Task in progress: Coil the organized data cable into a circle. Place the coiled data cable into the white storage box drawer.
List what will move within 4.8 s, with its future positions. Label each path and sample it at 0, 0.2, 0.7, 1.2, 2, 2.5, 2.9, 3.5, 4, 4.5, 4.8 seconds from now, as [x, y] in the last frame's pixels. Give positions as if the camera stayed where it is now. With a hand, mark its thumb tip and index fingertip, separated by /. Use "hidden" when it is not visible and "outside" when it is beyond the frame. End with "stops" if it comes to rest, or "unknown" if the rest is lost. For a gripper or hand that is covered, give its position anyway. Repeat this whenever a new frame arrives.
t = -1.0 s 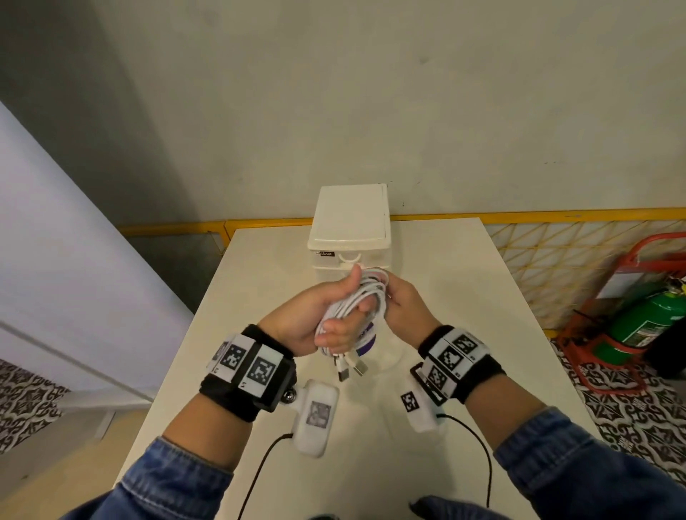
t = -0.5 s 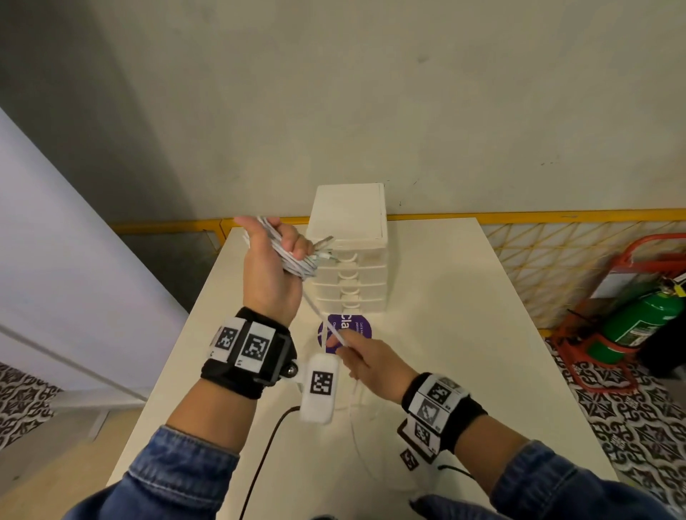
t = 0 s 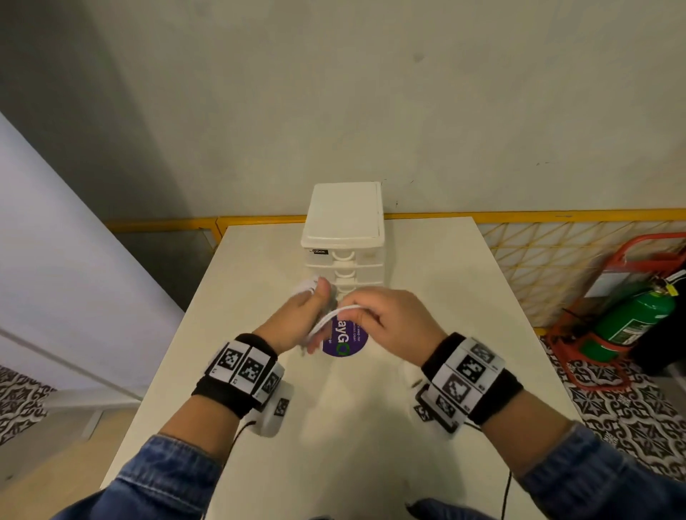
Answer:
white data cable: [319, 311] [341, 330] [292, 257] [317, 335] [346, 315] [326, 286] [325, 293] [358, 292] [391, 267] [399, 274] [392, 275]
translucent plastic drawer: [345, 288] [345, 288] [345, 288] [345, 288] [345, 288] [345, 288] [345, 288] [345, 288] [345, 288] [342, 274] [339, 292]
left hand: [329, 276]/[328, 330] [340, 281]/[368, 343] [243, 214]/[298, 231] [331, 297]/[329, 343] [363, 293]/[351, 313] [309, 264]/[314, 273] [306, 285]/[321, 284] [347, 292]/[355, 286] [342, 301]/[343, 303] [354, 292]/[352, 300] [351, 319]/[348, 323]
right hand: [342, 307]/[339, 312] [357, 284]/[344, 279] [351, 339]/[337, 322] [353, 311]/[337, 309] [358, 283]/[341, 278] [358, 275]/[345, 262] [357, 275]/[343, 267] [367, 256]/[364, 265] [376, 234]/[374, 222] [380, 240]/[377, 229] [378, 239]/[377, 229]

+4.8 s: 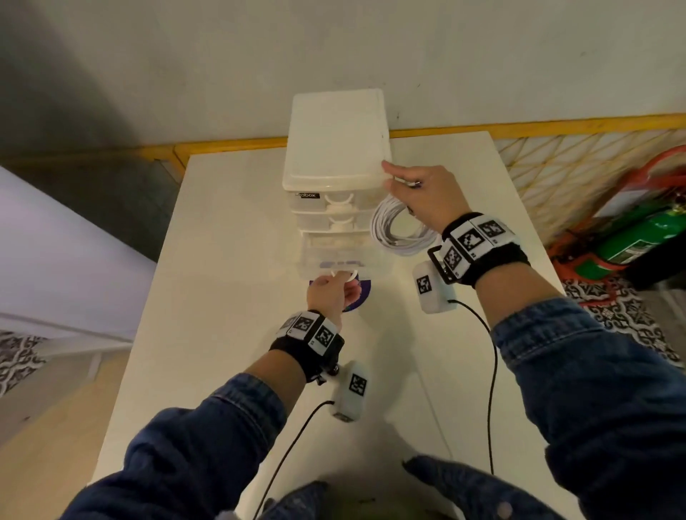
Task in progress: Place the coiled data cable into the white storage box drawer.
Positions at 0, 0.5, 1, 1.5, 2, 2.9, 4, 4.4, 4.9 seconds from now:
white data cable: [404, 224] [399, 231] [393, 226] [335, 270] [345, 268] [334, 264] [333, 238] stops
translucent plastic drawer: [339, 255] [344, 277] [341, 278] [341, 275] [341, 275] [344, 274] [342, 258] [341, 247] [341, 245]
left hand: [352, 274]/[349, 279] [354, 316]/[349, 321] [352, 320]/[345, 342] [363, 295]/[325, 242] [364, 283]/[339, 241] [309, 169]/[295, 155] stops
right hand: [386, 178]/[383, 162] [386, 179]/[383, 163] [389, 179]/[387, 169] [340, 231]/[339, 246] [355, 241]/[351, 255] [347, 323]/[347, 285] [358, 291]/[369, 250] [354, 269]/[365, 234] [356, 261]/[375, 237]

